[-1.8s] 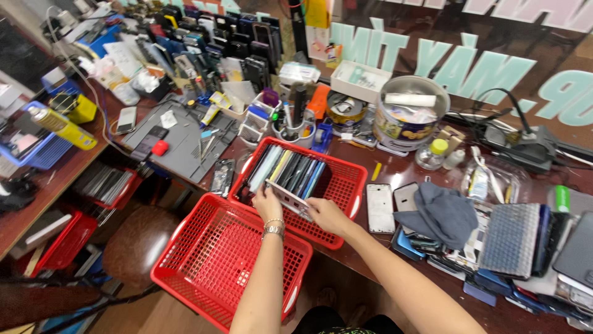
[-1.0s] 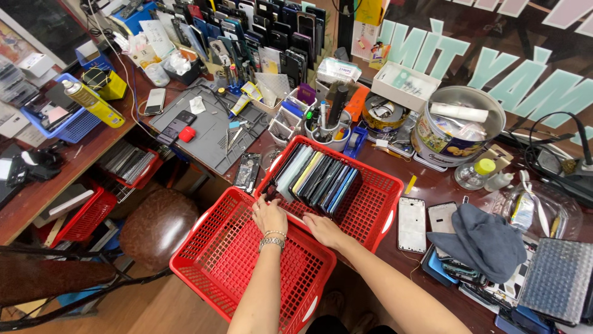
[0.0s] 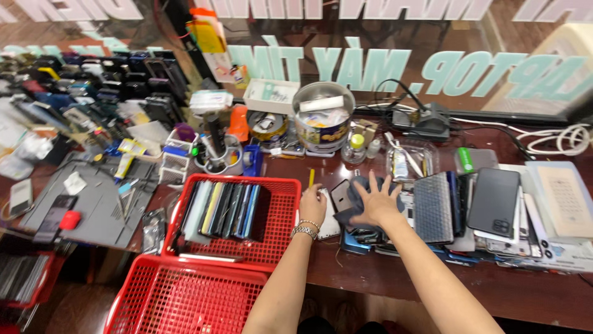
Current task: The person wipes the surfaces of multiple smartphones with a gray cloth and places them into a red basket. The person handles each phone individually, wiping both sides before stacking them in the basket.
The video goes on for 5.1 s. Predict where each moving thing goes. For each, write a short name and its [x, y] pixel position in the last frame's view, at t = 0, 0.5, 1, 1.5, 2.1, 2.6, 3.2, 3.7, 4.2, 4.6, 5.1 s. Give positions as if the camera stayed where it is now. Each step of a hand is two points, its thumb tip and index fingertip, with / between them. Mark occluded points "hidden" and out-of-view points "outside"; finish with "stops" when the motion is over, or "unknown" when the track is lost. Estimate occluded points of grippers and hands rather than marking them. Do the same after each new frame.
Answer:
gray cloth: [363, 204] [391, 188] [392, 182] [374, 187] [366, 175] [340, 214] [332, 199] [302, 190] [318, 226] stops
silver-gray phone housing: [341, 196] [345, 197] [338, 186] [341, 192] [329, 186] [327, 186] [321, 199] [279, 173] [280, 200] [240, 214] [205, 247]
left hand: [321, 194]/[320, 187] [355, 194]/[336, 192] [339, 185]/[337, 181] [328, 180]/[344, 184] [330, 205]/[330, 185] [326, 185]/[317, 171] [313, 180]/[330, 187] [263, 175]/[289, 168] [257, 193]/[278, 187] [226, 209]/[206, 212] [188, 242]/[162, 249]
right hand: [355, 224]/[357, 185] [407, 180]/[410, 166] [406, 175]/[417, 167] [374, 180]/[384, 166] [370, 170]/[371, 155] [341, 181]/[340, 173] [328, 187]/[326, 169] [308, 216]/[301, 197] [297, 204]/[299, 194] [255, 228]/[249, 221] [220, 254]/[212, 249]

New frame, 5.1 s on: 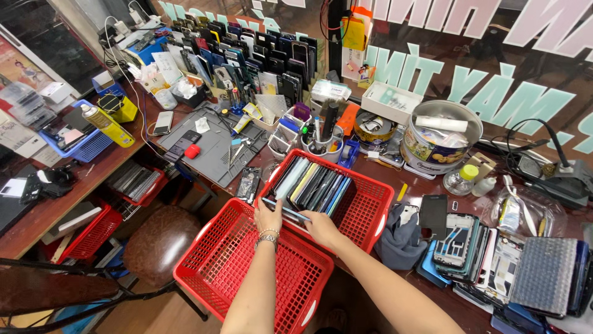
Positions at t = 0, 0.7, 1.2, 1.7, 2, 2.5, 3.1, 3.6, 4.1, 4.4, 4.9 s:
gray cloth: [401, 241] [401, 241] [401, 241] [401, 241] [398, 245] [503, 200] [524, 208] [477, 185] [466, 195] [455, 215] [435, 212]
pale lilac phone back cover with black inside: [433, 215] [433, 215] [433, 215] [433, 215] [433, 215] [433, 215] [432, 208] [444, 219] [431, 209] [424, 206] [402, 198]
left hand: [281, 200]/[257, 197] [280, 213]/[276, 205] [323, 192]/[321, 187] [393, 192]/[392, 189] [405, 199]/[404, 194] [429, 202]/[425, 195] [429, 207]/[426, 202] [432, 211]/[445, 204] [417, 209]/[428, 200] [421, 209]/[415, 196] [403, 182]/[412, 198]
right hand: [307, 222]/[300, 215] [309, 226]/[303, 222] [332, 200]/[329, 195] [423, 201]/[422, 195] [394, 256]/[402, 220] [510, 208]/[523, 197] [526, 217]/[539, 208] [475, 197]/[487, 187] [463, 201]/[479, 194] [458, 210]/[464, 201] [438, 227]/[436, 209]

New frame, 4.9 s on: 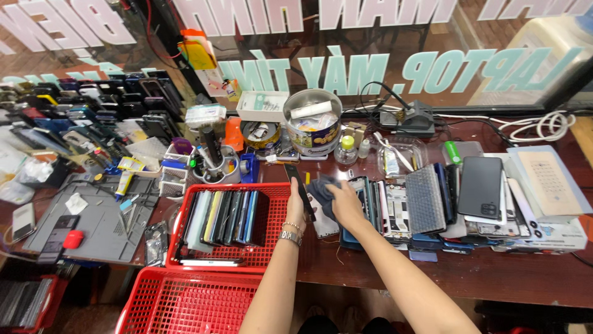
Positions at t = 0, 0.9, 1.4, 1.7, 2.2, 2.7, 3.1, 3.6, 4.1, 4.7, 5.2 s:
gray cloth: [324, 193] [313, 213] [313, 213] [313, 213] [319, 220] [353, 159] [356, 163] [332, 159] [307, 179] [304, 191] [308, 168]
pale lilac phone back cover with black inside: [299, 191] [261, 208] [263, 208] [257, 208] [261, 214] stops
iridescent light blue phone housing: [323, 221] [323, 221] [323, 221] [323, 221] [323, 221] [321, 205] [323, 197] [328, 199] [302, 195] [285, 181] [303, 195]
left hand: [293, 178]/[309, 186] [257, 211]/[256, 206] [255, 215]/[254, 210] [267, 204]/[261, 198] [304, 194]/[301, 192] [328, 207]/[314, 194] [332, 198]/[307, 186] [318, 185]/[330, 184] [289, 178]/[303, 173] [277, 180]/[295, 174] [293, 181]/[306, 181]
right hand: [336, 203]/[328, 188] [269, 221]/[265, 211] [261, 223]/[262, 217] [285, 193]/[284, 186] [321, 229]/[317, 208] [361, 166]/[374, 154] [362, 168]/[367, 156] [335, 164]/[347, 147] [312, 196]/[317, 177] [317, 204]/[318, 187] [310, 186]/[317, 165]

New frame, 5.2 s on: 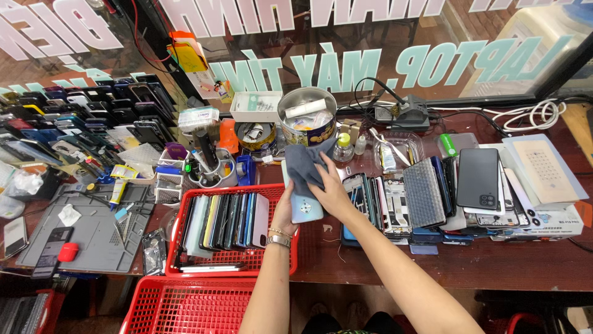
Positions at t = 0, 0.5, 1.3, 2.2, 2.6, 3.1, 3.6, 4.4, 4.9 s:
gray cloth: [307, 167] [321, 156] [315, 197] [314, 215] [314, 215] [314, 215] [314, 215] [341, 164] [403, 154]
iridescent light blue phone housing: [302, 195] [309, 201] [283, 188] [289, 206] [270, 207] [267, 208] [264, 208] [263, 214] [263, 214]
left hand: [291, 181]/[305, 180] [311, 199]/[310, 188] [275, 176]/[292, 167] [282, 208]/[282, 200] [265, 223]/[262, 216] [259, 228]/[255, 217] [264, 218]/[252, 211] [319, 189]/[316, 191] [364, 199]/[344, 185]
right hand: [309, 185]/[315, 164] [324, 157]/[329, 148] [316, 197]/[323, 184] [297, 199]/[295, 192] [272, 221]/[268, 218] [267, 222]/[264, 221] [281, 191]/[278, 187] [356, 169]/[360, 160] [414, 160]/[424, 156]

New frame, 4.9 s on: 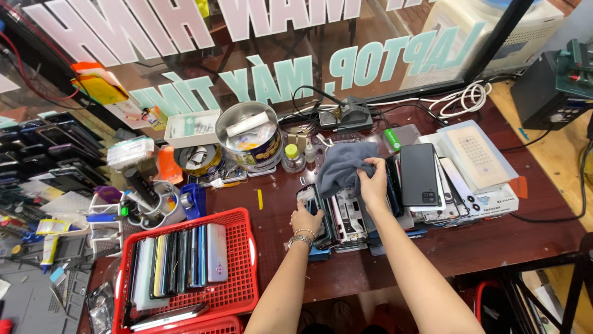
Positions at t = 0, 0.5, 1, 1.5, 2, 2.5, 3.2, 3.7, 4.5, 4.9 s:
gray cloth: [344, 166] [289, 199] [278, 189] [251, 207] [268, 226] [276, 236] [275, 237] [275, 237] [266, 239] [283, 199]
black phone housing: [309, 204] [278, 199] [260, 230] [243, 230] [220, 226] [249, 223] [223, 238] [223, 242] [226, 250] [226, 250]
left hand: [321, 212]/[299, 200] [267, 195]/[286, 189] [239, 219]/[268, 216] [222, 224]/[245, 217] [196, 227]/[222, 213] [245, 225]/[245, 214] [223, 252]/[216, 244] [221, 259]/[215, 249] [246, 232]/[239, 225] [276, 217]/[274, 220]
right hand: [358, 168]/[366, 162] [301, 199]/[297, 180] [277, 190]/[274, 168] [258, 209]/[254, 190] [274, 226]/[268, 207] [276, 240]/[270, 217] [232, 250]/[226, 242] [230, 256]/[228, 246] [269, 259]/[268, 215] [296, 202]/[298, 185]

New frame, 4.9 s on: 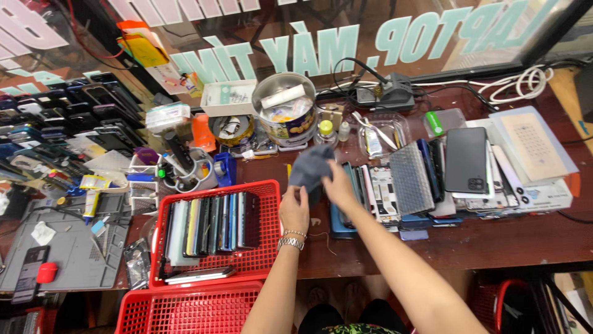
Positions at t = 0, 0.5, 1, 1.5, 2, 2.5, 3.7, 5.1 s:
gray cloth: [310, 172] [374, 145] [368, 143] [309, 167] [321, 152] [314, 167] [303, 192] [303, 192]
teal phone back cover: [350, 190] [344, 185] [320, 186] [307, 193] [305, 190] [286, 192] [248, 203] [255, 219]
left hand: [304, 189]/[301, 192] [357, 189]/[342, 184] [310, 183]/[311, 182] [297, 186]/[301, 174] [300, 194]/[301, 182] [273, 196]/[275, 185] [245, 214]/[242, 207] [316, 187]/[313, 185]
right hand: [324, 176]/[327, 159] [387, 153]/[395, 139] [388, 147]/[391, 132] [312, 189]/[318, 172] [311, 168]/[324, 157] [305, 187]/[311, 175] [253, 223]/[245, 221] [330, 175]/[328, 173]

